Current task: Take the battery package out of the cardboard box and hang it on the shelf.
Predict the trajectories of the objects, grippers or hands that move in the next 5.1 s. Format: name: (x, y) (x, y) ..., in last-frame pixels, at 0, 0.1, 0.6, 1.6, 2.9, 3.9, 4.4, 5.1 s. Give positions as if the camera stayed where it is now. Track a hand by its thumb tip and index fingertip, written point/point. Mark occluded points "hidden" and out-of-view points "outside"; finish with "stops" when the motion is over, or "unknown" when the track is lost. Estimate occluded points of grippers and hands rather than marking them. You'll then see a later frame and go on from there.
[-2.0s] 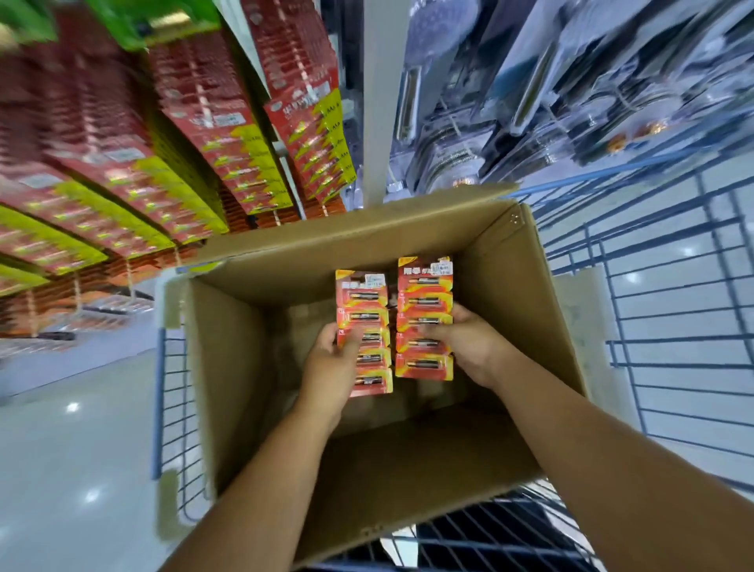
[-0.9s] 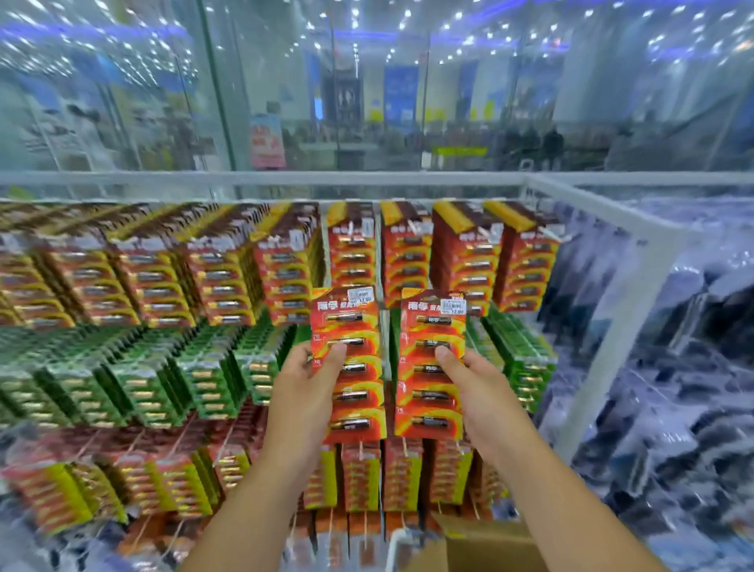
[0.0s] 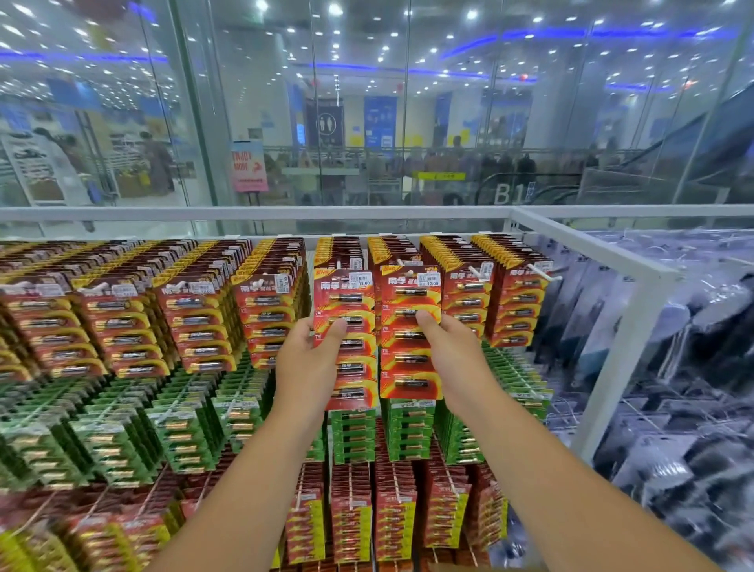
red and yellow battery pack: (346, 340) (346, 338) (340, 331) (343, 307) hidden hidden hidden (337, 295)
red and yellow battery pack: (411, 334) (409, 332) (404, 324) (400, 306) hidden hidden hidden (397, 295)
left hand: (345, 305)/(328, 306) (345, 303)/(330, 306) (337, 301)/(324, 309) (346, 324)/(319, 320) outside outside outside (485, 560)/(479, 551)
right hand: (422, 305)/(407, 315) (415, 300)/(407, 311) (411, 301)/(405, 309) (400, 309)/(416, 310) outside outside outside (567, 571)/(556, 570)

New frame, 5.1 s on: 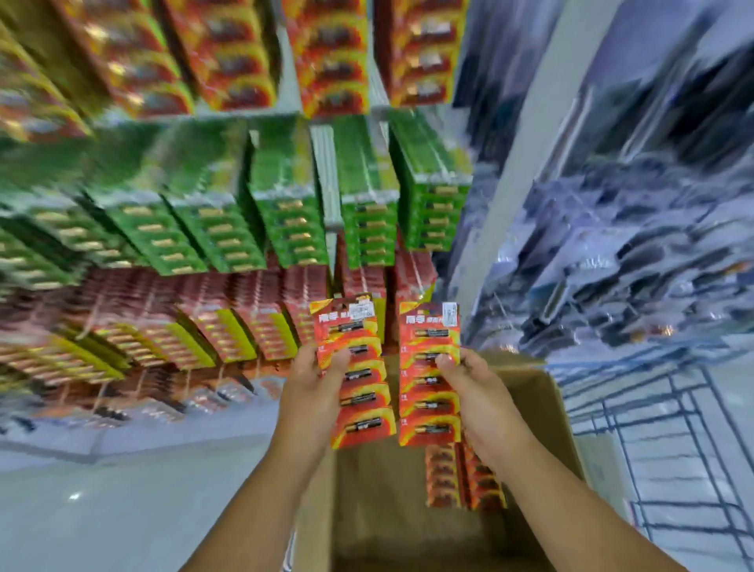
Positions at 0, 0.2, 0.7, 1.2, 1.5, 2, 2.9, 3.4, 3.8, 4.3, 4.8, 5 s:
red and yellow battery pack: (352, 372) (270, 316) (29, 110) outside (29, 23) (97, 23) (125, 37) stops
red and yellow battery pack: (429, 373) (380, 307) (209, 101) outside (182, 24) (211, 12) (223, 28) stops
red and yellow battery pack: (444, 474) (444, 474) (444, 474) (444, 474) (444, 474) (444, 474) (444, 474) (444, 474) (444, 474) (440, 451) (442, 447) (449, 458)
red and yellow battery pack: (483, 481) (483, 481) (483, 481) (483, 481) (483, 481) (483, 481) (483, 481) (483, 481) (483, 481) (476, 451) (470, 453) (480, 456)
left hand: (347, 348)/(347, 341) (257, 289)/(261, 282) outside outside outside outside (149, 129)/(141, 126) (365, 304)/(349, 296) (433, 412)/(417, 407) (438, 461)/(428, 459) (448, 450)/(438, 456) (442, 456)/(436, 459)
right hand: (437, 354)/(430, 353) (387, 286)/(379, 285) (190, 26)/(194, 46) outside outside outside (250, 110)/(289, 103) (444, 347)/(455, 339) (488, 438)/(496, 436) (468, 460)/(483, 458) (461, 459)/(493, 460) (469, 454)/(491, 459)

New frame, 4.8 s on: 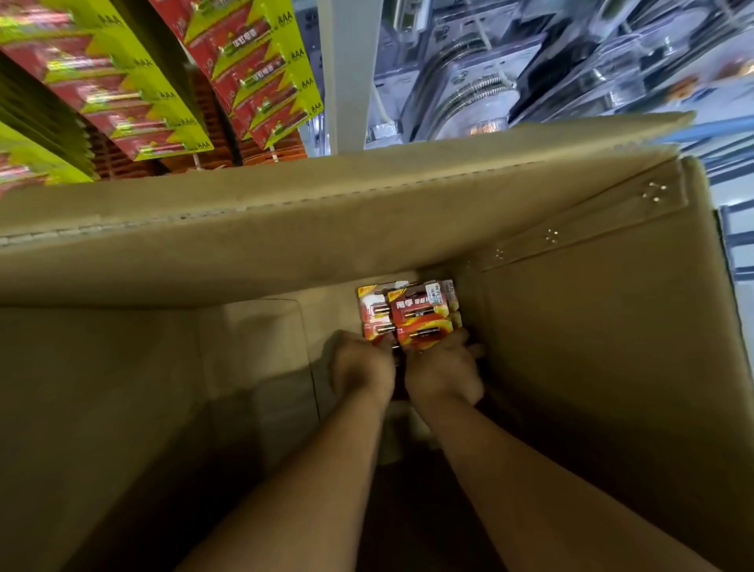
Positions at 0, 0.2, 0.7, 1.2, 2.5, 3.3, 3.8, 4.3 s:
red and yellow battery pack: (378, 330) (390, 348) (337, 380) hidden hidden hidden hidden hidden
red and yellow battery pack: (424, 330) (441, 336) (471, 373) hidden hidden hidden hidden hidden
left hand: (389, 330)/(374, 341) (379, 343)/(370, 351) (318, 369)/(322, 364) unknown
right hand: (410, 345)/(462, 335) (423, 337)/(459, 336) (474, 362)/(469, 357) unknown

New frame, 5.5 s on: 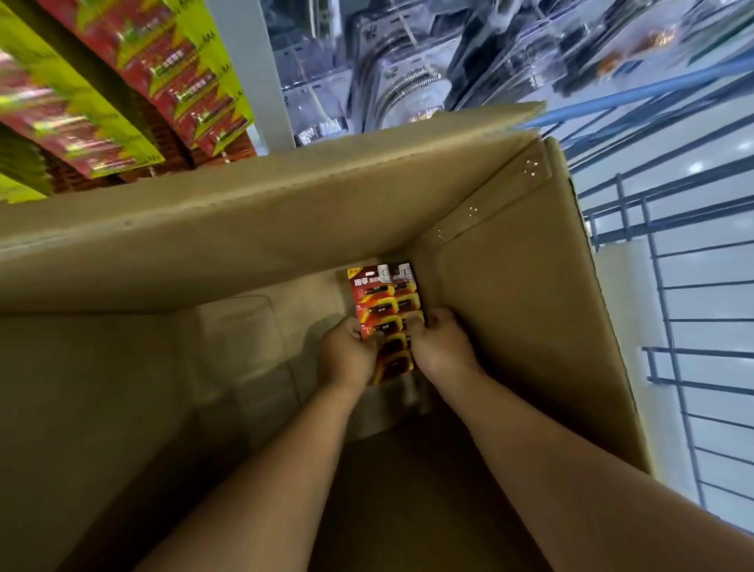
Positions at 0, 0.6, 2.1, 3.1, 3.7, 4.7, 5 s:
red and yellow battery pack: (379, 321) (295, 348) hidden hidden hidden hidden hidden
red and yellow battery pack: (408, 302) (391, 301) hidden hidden hidden hidden hidden
left hand: (376, 331)/(375, 330) (295, 347)/(288, 336) unknown
right hand: (415, 311)/(422, 314) (366, 331)/(419, 303) unknown

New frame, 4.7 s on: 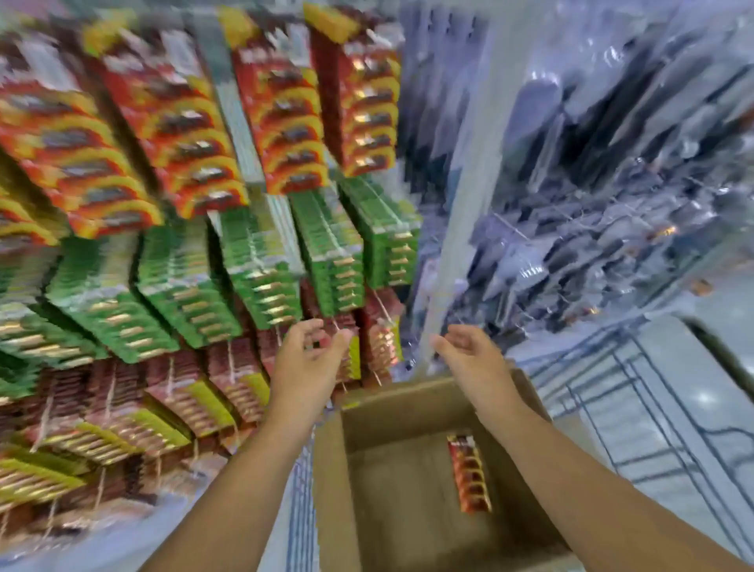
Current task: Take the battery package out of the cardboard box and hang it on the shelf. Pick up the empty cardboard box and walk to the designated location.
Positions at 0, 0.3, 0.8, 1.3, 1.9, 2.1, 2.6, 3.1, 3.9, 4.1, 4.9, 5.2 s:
red and yellow battery pack: (469, 473) (469, 473) (469, 473) (468, 479) (458, 447) (432, 411) (318, 230) (307, 138) (296, 136) (296, 129) (290, 130) (290, 130)
left hand: (345, 328)/(325, 320) (424, 413)/(408, 410) (449, 479)/(449, 481) (455, 480)/(457, 481) (438, 447)/(438, 447) (400, 420)/(401, 419) (267, 238)/(270, 239) (259, 127)/(264, 128) (258, 131)/(265, 141) (252, 136)/(260, 143) (145, 215)/(150, 202) (283, 405)/(267, 383)
right hand: (429, 338)/(442, 331) (495, 428)/(506, 428) (484, 469)/(477, 477) (472, 476)/(472, 485) (464, 438)/(459, 441) (440, 398)/(435, 408) (338, 209)/(336, 229) (330, 103)/(318, 116) (320, 114)/(314, 123) (322, 109)/(319, 118) (355, 194)/(373, 176) (474, 364)/(475, 333)

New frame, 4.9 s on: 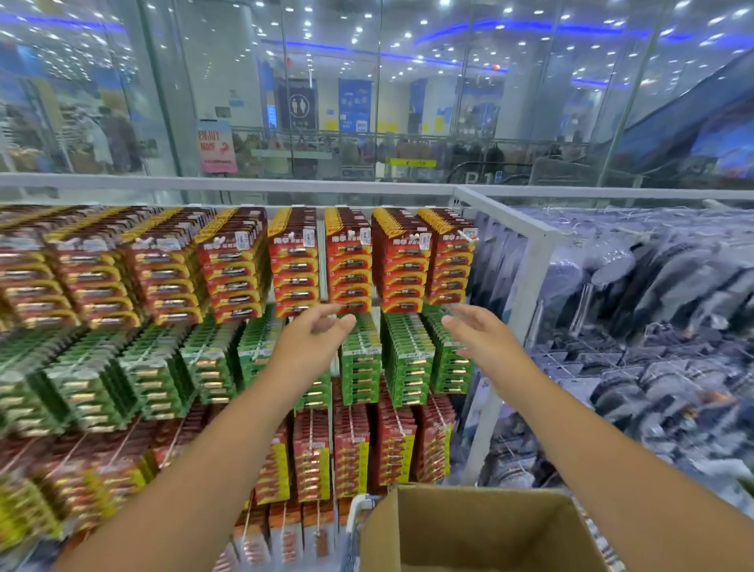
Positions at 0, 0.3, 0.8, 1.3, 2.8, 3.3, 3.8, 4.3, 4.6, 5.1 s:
open cardboard box: (477, 534) (477, 534) outside outside outside hidden hidden hidden hidden hidden
left hand: (352, 310)/(344, 304) (394, 423)/(380, 414) outside outside unknown
right hand: (445, 315)/(454, 307) (510, 433)/(513, 418) outside outside outside unknown

